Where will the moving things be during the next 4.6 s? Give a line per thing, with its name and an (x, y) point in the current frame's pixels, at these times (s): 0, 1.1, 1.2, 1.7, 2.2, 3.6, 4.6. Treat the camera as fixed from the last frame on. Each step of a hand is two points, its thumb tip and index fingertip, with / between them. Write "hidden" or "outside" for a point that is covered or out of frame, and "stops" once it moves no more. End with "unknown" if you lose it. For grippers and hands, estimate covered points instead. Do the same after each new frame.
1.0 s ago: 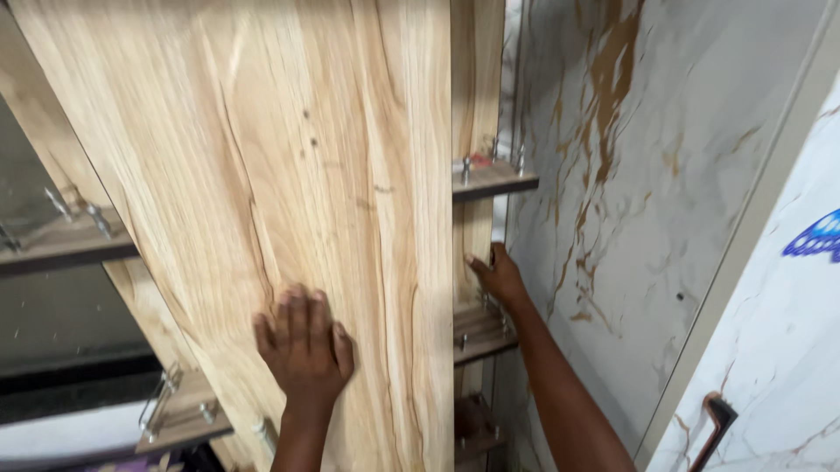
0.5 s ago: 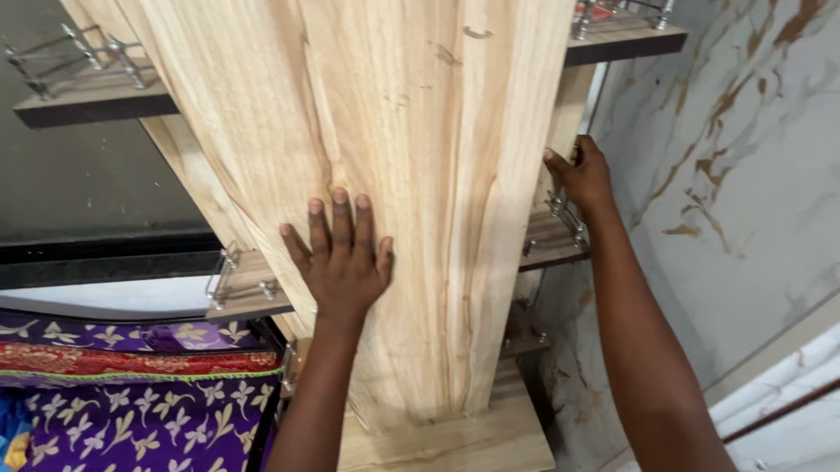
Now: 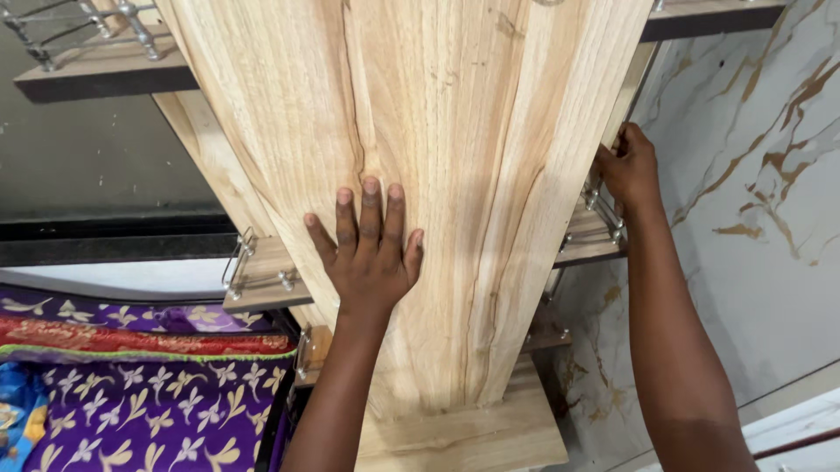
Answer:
tall light wooden cabinet with side shelves: (444, 220) (449, 219) (446, 217) (455, 215) (459, 213) (417, 206) (411, 214)
left hand: (417, 229)/(396, 189) (412, 223)/(387, 180) (410, 222)/(385, 179) (409, 221)/(384, 178) (410, 217)/(385, 174) (388, 210)/(368, 173) (379, 218)/(360, 180)
right hand: (595, 150)/(601, 139) (591, 155)/(602, 148) (592, 155)/(602, 148) (594, 153)/(603, 146) (600, 152)/(614, 145) (556, 143)/(574, 139) (553, 146)/(577, 145)

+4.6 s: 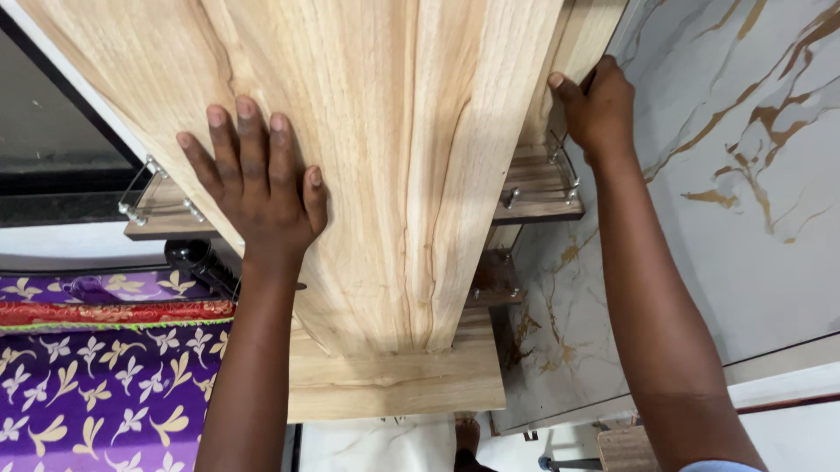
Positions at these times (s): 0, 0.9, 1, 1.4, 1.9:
tall light wooden cabinet with side shelves: (361, 157) (364, 179) (372, 187) (389, 191) (395, 218)
left hand: (309, 165)/(279, 114) (316, 203)/(288, 156) (322, 209)/(295, 165) (339, 216)/(329, 172) (365, 286)/(348, 235)
right hand: (550, 78)/(580, 79) (556, 85)/(582, 82) (563, 94)/(584, 85) (573, 97)/(597, 60) (478, 234)/(501, 170)

